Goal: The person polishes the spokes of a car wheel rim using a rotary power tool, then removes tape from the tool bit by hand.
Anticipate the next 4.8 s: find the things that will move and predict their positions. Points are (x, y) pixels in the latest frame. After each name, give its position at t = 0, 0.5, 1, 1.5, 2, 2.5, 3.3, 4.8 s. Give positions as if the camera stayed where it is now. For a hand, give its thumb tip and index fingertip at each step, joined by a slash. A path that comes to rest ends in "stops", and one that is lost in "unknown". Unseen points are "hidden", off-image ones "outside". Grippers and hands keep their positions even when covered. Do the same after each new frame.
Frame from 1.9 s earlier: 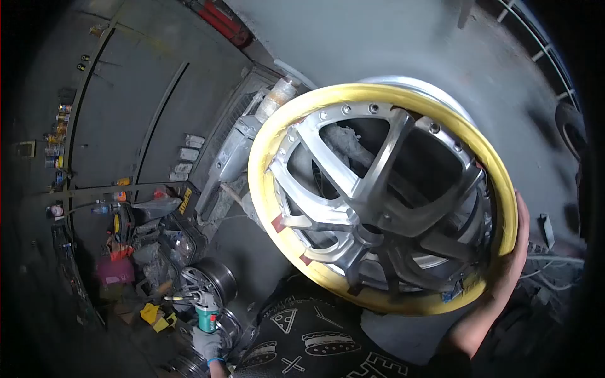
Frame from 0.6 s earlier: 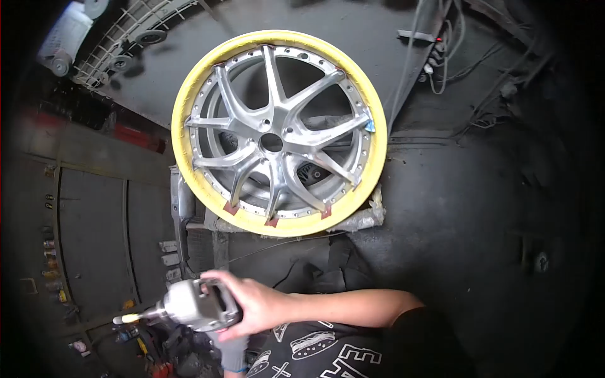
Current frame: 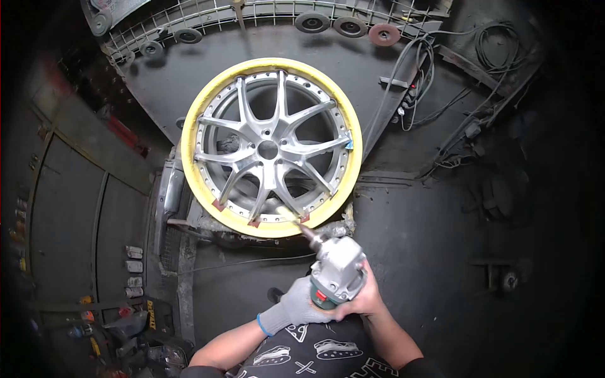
green and grey rotary power tool: (336, 268) (391, 181) (375, 169) (360, 179) (367, 175) (361, 175) (358, 180) (362, 168)
left hand: (338, 313)/(338, 284) (373, 212)/(370, 197) (366, 170)/(373, 168) (349, 174)/(367, 176) (356, 171)/(367, 175) (338, 175)/(361, 175) (343, 177)/(365, 179) (352, 155)/(374, 161)
right hand: (334, 320)/(341, 249) (388, 195)/(382, 173) (371, 186)/(376, 167) (358, 193)/(361, 167) (360, 199)/(367, 169) (358, 194)/(368, 158) (353, 194)/(368, 163) (352, 192)/(366, 162)

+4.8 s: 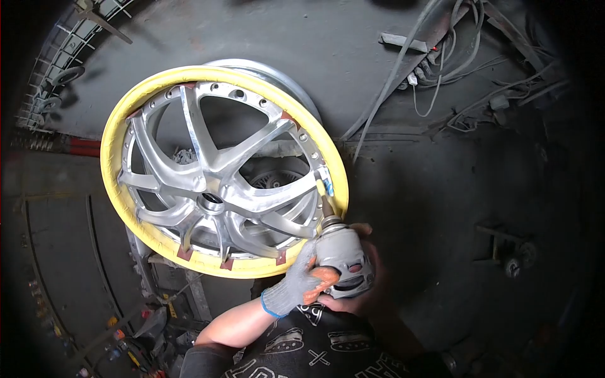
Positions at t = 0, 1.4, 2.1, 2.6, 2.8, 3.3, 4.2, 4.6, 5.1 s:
green and grey rotary power tool: (341, 256) (335, 258) (341, 245) (330, 253) (297, 265) (287, 270) (265, 275) (280, 278) (291, 283)
left hand: (325, 233)/(364, 230) (308, 255)/(344, 227) (323, 236)/(344, 220) (317, 238)/(341, 236) (286, 237)/(312, 245) (267, 253)/(292, 247) (249, 257)/(272, 258) (266, 258)/(290, 262) (270, 281)/(298, 265)
right hand: (320, 303)/(349, 237) (317, 301)/(346, 239) (319, 297)/(345, 233) (301, 301)/(328, 244) (287, 312)/(301, 249) (269, 308)/(293, 250) (237, 306)/(276, 249) (248, 307)/(290, 255) (264, 318)/(300, 258)

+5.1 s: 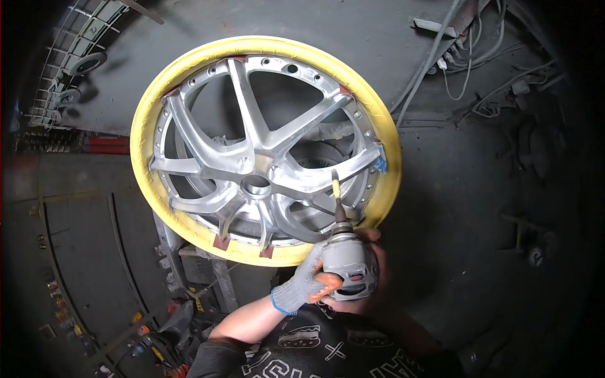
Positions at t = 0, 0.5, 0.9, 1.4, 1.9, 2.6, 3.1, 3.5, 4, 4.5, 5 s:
green and grey rotary power tool: (348, 265) (339, 269) (356, 262) (355, 260) (371, 252) (388, 247) (397, 236) (372, 252) (376, 259) (382, 247) (377, 245)
left hand: (327, 264)/(353, 247) (325, 244)/(369, 238) (331, 243)/(373, 232) (325, 238)/(370, 229) (358, 240)/(373, 227) (387, 255)/(390, 223) (362, 229)/(377, 224) (345, 248)/(366, 226) (372, 279)/(391, 227) (366, 244)/(389, 222) (354, 249)/(357, 227)
right hand: (319, 305)/(359, 238) (321, 307)/(356, 244) (325, 304)/(357, 238) (339, 302)/(375, 228) (352, 299)/(378, 231) (367, 292)/(395, 234) (372, 286)/(401, 225) (349, 295)/(386, 234) (357, 303)/(384, 232) (363, 291)/(396, 218) (365, 291)/(395, 217)

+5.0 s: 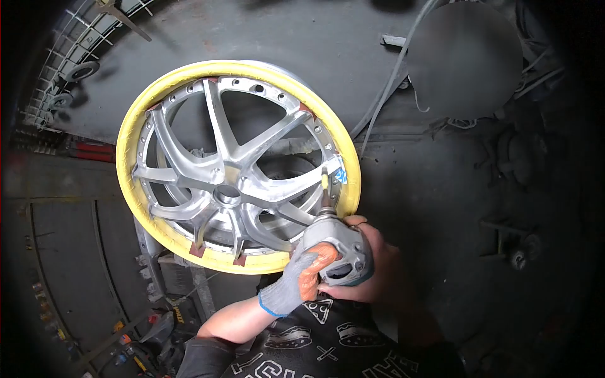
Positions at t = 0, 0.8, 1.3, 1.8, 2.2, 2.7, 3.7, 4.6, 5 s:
green and grey rotary power tool: (337, 249) (310, 247) (314, 240) (319, 236) (309, 250) (327, 242) (305, 262) (285, 272) (286, 273)
left hand: (315, 253)/(321, 234) (290, 243)/(319, 208) (296, 233)/(325, 214) (302, 229)/(327, 209) (288, 249)/(316, 222) (307, 242)/(329, 213) (287, 265)/(310, 230) (292, 279)/(308, 238) (272, 281)/(314, 241)
right hand: (324, 290)/(350, 221) (299, 285)/(332, 221) (302, 275)/(340, 213) (307, 270)/(342, 212) (300, 286)/(332, 224) (315, 277)/(346, 215) (303, 296)/(324, 233) (290, 306)/(299, 247) (291, 303)/(300, 248)

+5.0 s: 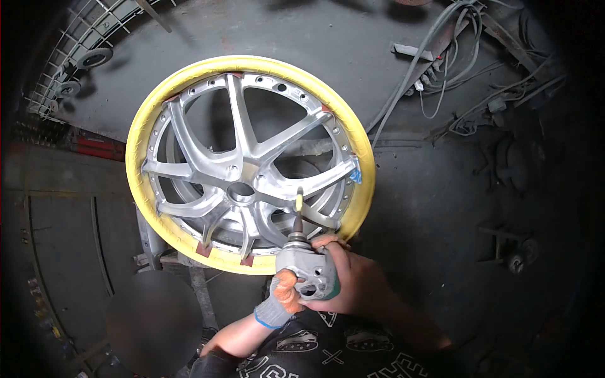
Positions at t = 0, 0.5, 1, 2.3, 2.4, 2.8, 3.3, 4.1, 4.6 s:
green and grey rotary power tool: (306, 269) (304, 268) (311, 263) (309, 267) (310, 267) (300, 268) (274, 265) (257, 260) (263, 267)
left hand: (299, 275)/(331, 238) (288, 276)/(325, 233) (298, 269)/(325, 230) (289, 268)/(308, 245) (291, 273)/(308, 246) (283, 274)/(299, 246) (251, 270)/(286, 240) (237, 263)/(273, 237) (244, 268)/(288, 243)
right hand: (309, 300)/(320, 244) (306, 294)/(317, 245) (308, 295)/(323, 238) (309, 305)/(321, 238) (307, 305)/(319, 239) (296, 306)/(308, 240) (269, 299)/(285, 239) (257, 293)/(273, 236) (265, 298)/(280, 244)

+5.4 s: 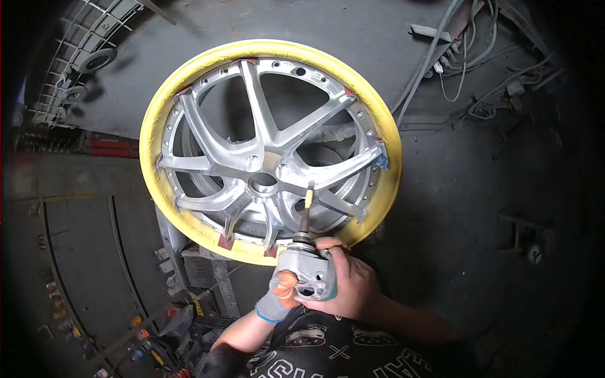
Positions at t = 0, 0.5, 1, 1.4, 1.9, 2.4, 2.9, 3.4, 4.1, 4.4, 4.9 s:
green and grey rotary power tool: (306, 270) (337, 268) (368, 254) (393, 239) (403, 235) (364, 256) (350, 257) (345, 258) (329, 258) (339, 257) (331, 257)
left hand: (290, 273)/(317, 233) (325, 273)/(341, 243) (342, 247)/(362, 240) (395, 247)/(388, 221) (409, 242)/(402, 216) (359, 259)/(353, 230) (342, 261)/(343, 230) (336, 264)/(337, 232) (316, 258)/(326, 234) (334, 261)/(337, 237) (328, 257)/(328, 234)
right hand: (306, 298)/(328, 244) (336, 294)/(357, 234) (371, 289)/(380, 225) (386, 277)/(402, 211) (394, 273)/(409, 211) (367, 296)/(381, 226) (348, 296)/(365, 225) (346, 297)/(362, 225) (329, 300)/(340, 230) (335, 298)/(352, 228) (326, 294)/(337, 230)

